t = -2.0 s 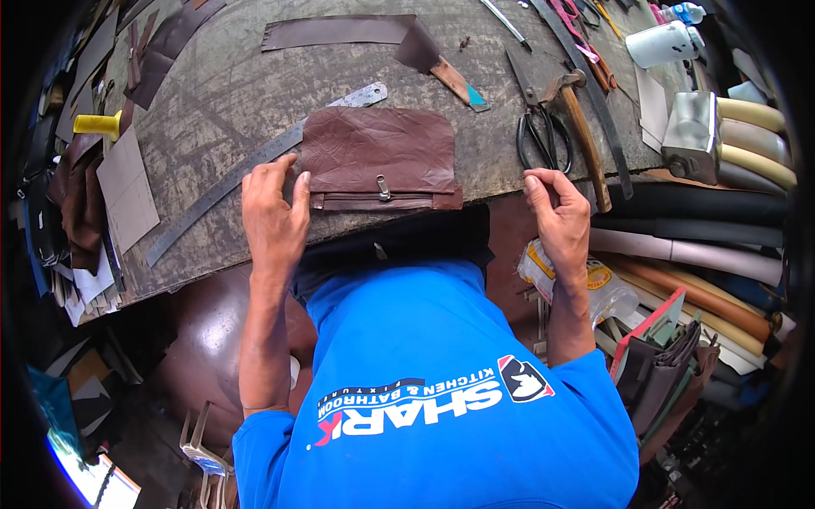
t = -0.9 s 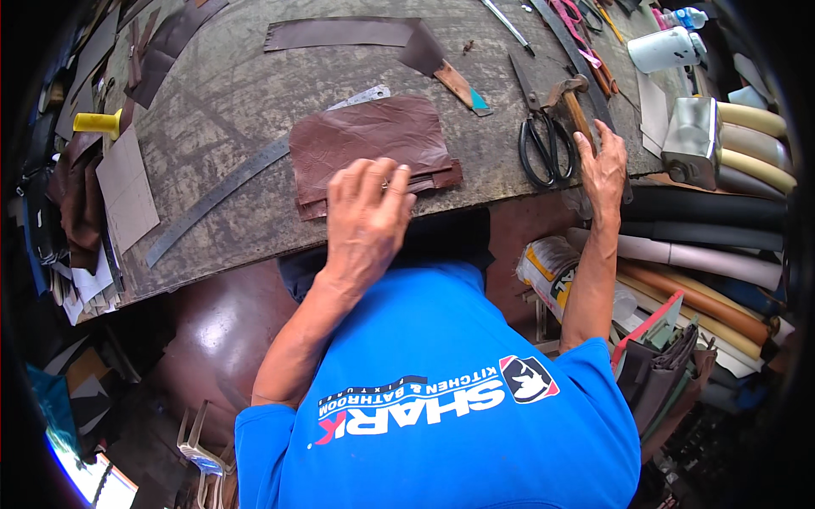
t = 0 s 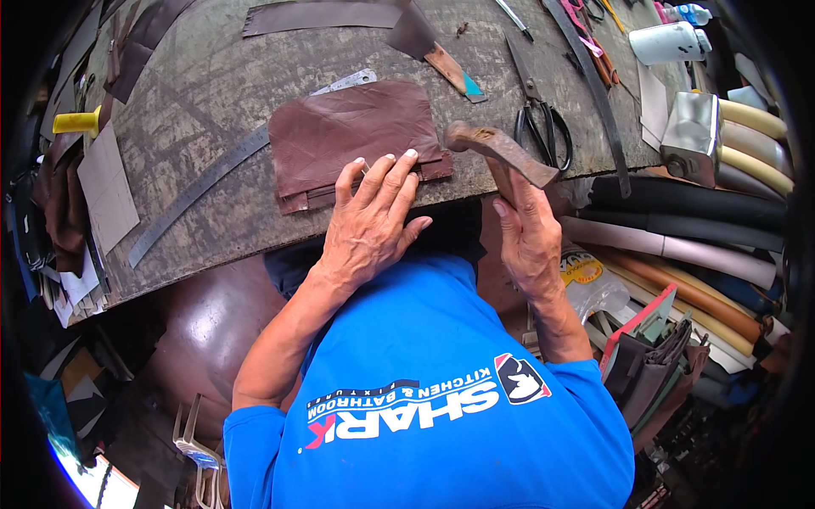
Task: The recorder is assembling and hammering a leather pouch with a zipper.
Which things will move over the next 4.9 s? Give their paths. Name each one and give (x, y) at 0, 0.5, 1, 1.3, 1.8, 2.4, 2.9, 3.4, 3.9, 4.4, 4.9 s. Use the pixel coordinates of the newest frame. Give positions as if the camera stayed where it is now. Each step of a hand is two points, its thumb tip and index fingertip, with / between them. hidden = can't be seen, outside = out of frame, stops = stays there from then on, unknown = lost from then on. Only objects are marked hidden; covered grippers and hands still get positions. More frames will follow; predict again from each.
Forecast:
wooden-handled hammer: (502, 165) (472, 162) (435, 175) (434, 178) (435, 180) (441, 165) (392, 182) (344, 197) (317, 203) (514, 116) (585, 120)
left hand: (420, 222)/(413, 176) (371, 183)/(366, 155) (367, 189)/(360, 170) (367, 186)/(368, 171) (355, 181)/(364, 159) (376, 201)/(389, 180) (317, 203)/(315, 180) (304, 214)/(301, 194) (289, 226)/(290, 219) (274, 190)/(260, 167) (306, 122)/(299, 97)
right hand: (489, 206)/(498, 165) (471, 204)/(468, 157) (451, 213)/(437, 169) (449, 215)/(437, 170) (448, 215)/(438, 169) (453, 205)/(451, 154) (420, 214)/(399, 169) (395, 217)/(347, 183) (377, 222)/(313, 190) (506, 149)/(523, 111) (565, 104)/(575, 85)

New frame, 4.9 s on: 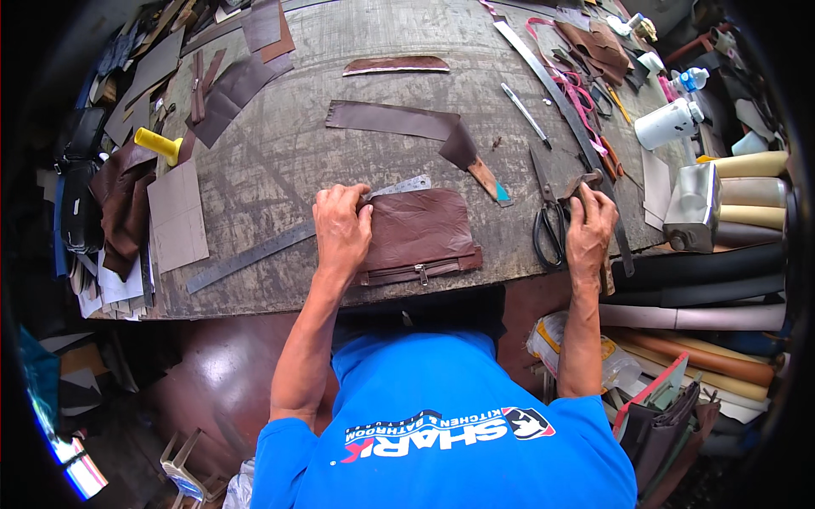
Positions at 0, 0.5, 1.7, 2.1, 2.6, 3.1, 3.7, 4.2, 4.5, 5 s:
brown leather pouch panel with zipper: (418, 235) (369, 217) stops
short brown leather strip with rounded corners: (396, 65) (382, 65) (497, 263) (494, 263) (492, 263) (493, 261) (510, 276) (441, 271) (378, 278) (374, 283)
left hand: (369, 208)/(366, 186) (297, 178)/(295, 154) (380, 246)/(379, 220) (376, 249)/(379, 226) (383, 218)/(381, 202) (396, 230)/(393, 216) (407, 252)/(408, 238) (376, 299)/(366, 277) (340, 291)/(329, 273) (328, 297)/(318, 283)
right hand: (575, 201)/(584, 183) (399, 70)/(393, 59) (501, 258)/(505, 256) (499, 258)/(503, 255) (497, 258)/(502, 255) (499, 255)/(501, 251) (517, 269)/(520, 267) (455, 265)/(447, 255) (378, 271)/(378, 265) (369, 276)/(374, 271)

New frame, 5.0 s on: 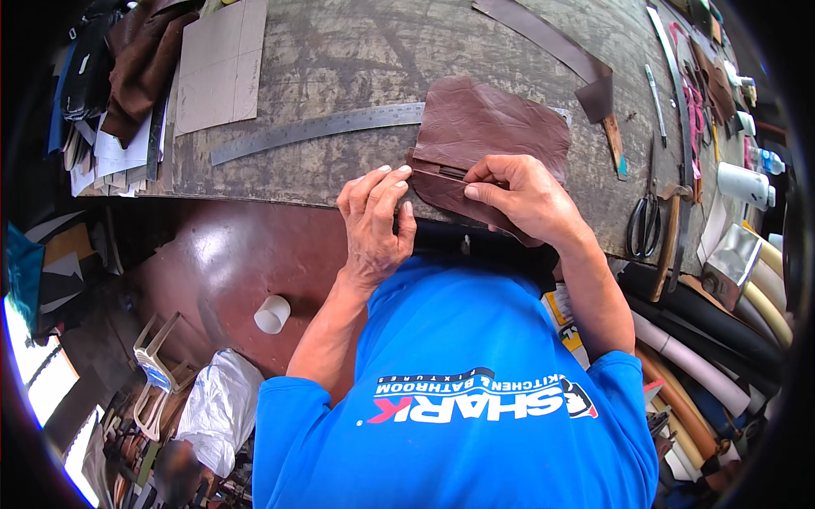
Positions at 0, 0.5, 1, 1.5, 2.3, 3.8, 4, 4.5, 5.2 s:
short brown leather strip with rounded corners: (471, 204) (469, 203) (468, 204) (470, 204) (470, 204) (491, 204) (493, 204) (482, 201) (485, 201)
left hand: (404, 203)/(406, 183) (406, 205)/(407, 186) (415, 209)/(426, 182) (421, 212)/(428, 181) (413, 210)/(425, 178) (468, 244)/(472, 187) (467, 246)/(477, 191) (477, 252)/(490, 194) (488, 260)/(503, 199)
right hand: (470, 193)/(471, 188) (469, 192)/(472, 190) (468, 194)/(470, 191) (467, 194)/(469, 191) (465, 191)/(469, 189) (523, 206)/(527, 211) (522, 204)/(526, 211) (522, 204)/(526, 209) (542, 211)/(545, 215)

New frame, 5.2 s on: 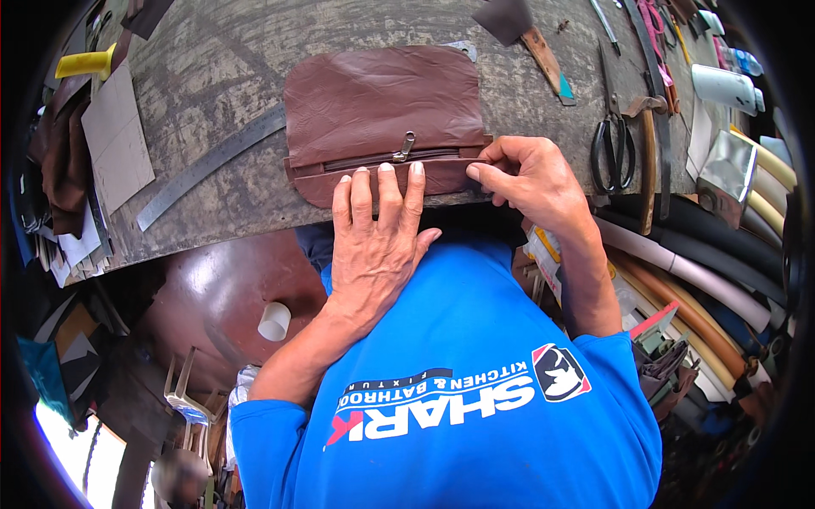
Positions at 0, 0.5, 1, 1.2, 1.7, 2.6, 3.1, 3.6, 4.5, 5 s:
wooden-handled hammer: (648, 153) (648, 153) (648, 153) (648, 153) (648, 153) (648, 153) (648, 137) (517, 165) (494, 170) (460, 181)
left hand: (430, 235)/(420, 168) (428, 230)/(429, 168) (441, 228)/(451, 166) (444, 227)/(455, 164) (434, 224)/(458, 163) (436, 216)/(464, 150) (434, 219)/(473, 147) (443, 208)/(457, 132) (428, 219)/(424, 161) (414, 218)/(405, 176)
right hand: (471, 169)/(481, 170) (471, 171)/(480, 169) (472, 169)/(485, 171) (471, 168)/(485, 171) (470, 178)/(498, 144) (478, 191)/(480, 167) (643, 137)/(656, 127) (522, 190)/(530, 147) (512, 200)/(507, 156) (486, 209)/(473, 163)

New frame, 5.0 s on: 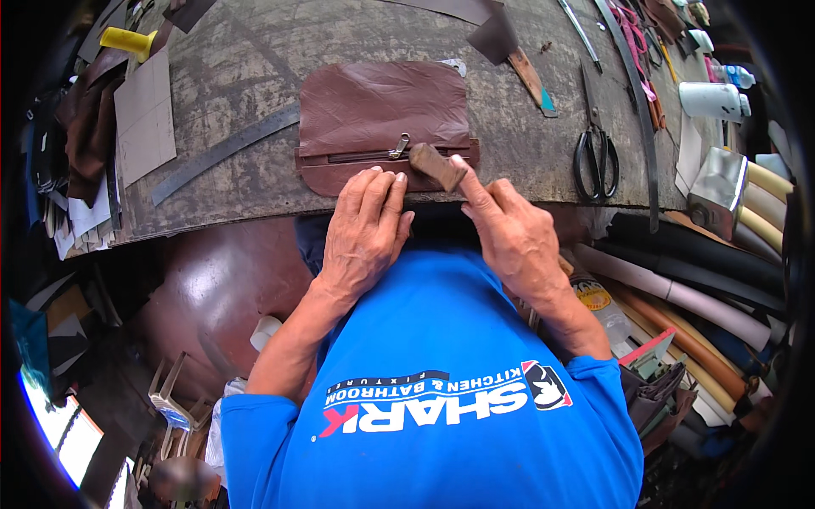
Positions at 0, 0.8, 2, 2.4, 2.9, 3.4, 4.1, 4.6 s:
wooden-handled hammer: (448, 176) (403, 164) (305, 139) (303, 152) (356, 142) (409, 130) (489, 158) (527, 154)
left hand: (408, 216)/(402, 175) (357, 204)/(330, 166) (347, 209)/(333, 180) (351, 204)/(330, 173) (358, 190)/(329, 151) (356, 186)/(333, 147) (327, 127)/(300, 95) (313, 120)/(298, 93)
right hand: (474, 208)/(460, 158) (432, 211)/(412, 157) (378, 179)/(336, 122) (380, 180)/(322, 131) (404, 178)/(385, 124) (441, 176)/(438, 119) (492, 192)/(502, 142) (515, 193)/(537, 149)

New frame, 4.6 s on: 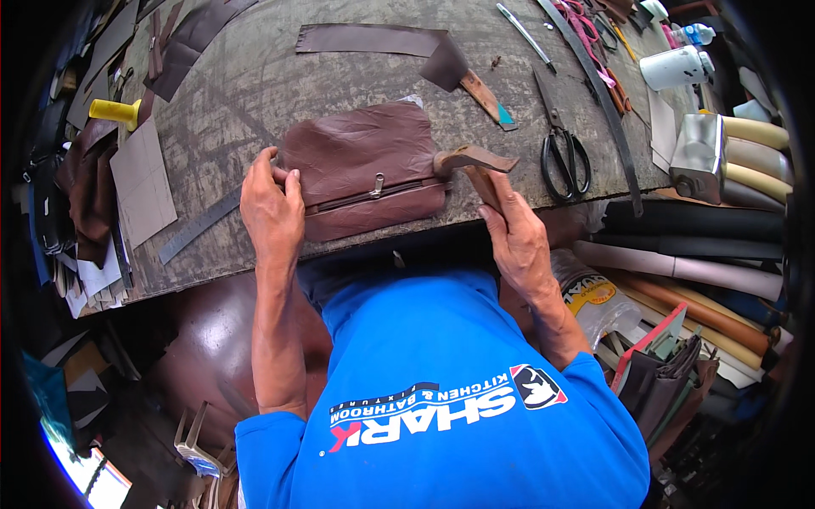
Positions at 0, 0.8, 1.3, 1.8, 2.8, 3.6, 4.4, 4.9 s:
brown leather pouch panel with zipper: (360, 163) (487, 148) (486, 147) (570, 161) (358, 199) (339, 204) stops
wooden-handled hammer: (480, 177) (626, 160) (619, 154) stops
short brown leather strip with rounded corners: (374, 215) (492, 190) (489, 190) (590, 224) (353, 146) (343, 154) stops
left hand: (295, 173)/(277, 151) (443, 125)/(432, 96) (446, 121)/(441, 101) (382, 132)/(370, 91) (321, 169)/(296, 133) (322, 205)/(269, 153) (276, 196)/(239, 165) (279, 197)/(252, 163)
right hand: (488, 211)/(500, 166) (610, 170)/(627, 150) (540, 169)/(560, 151) (624, 182)/(637, 168) (402, 208)/(404, 161) (467, 181)/(495, 143) (464, 180)/(471, 162) (457, 177)/(469, 137)

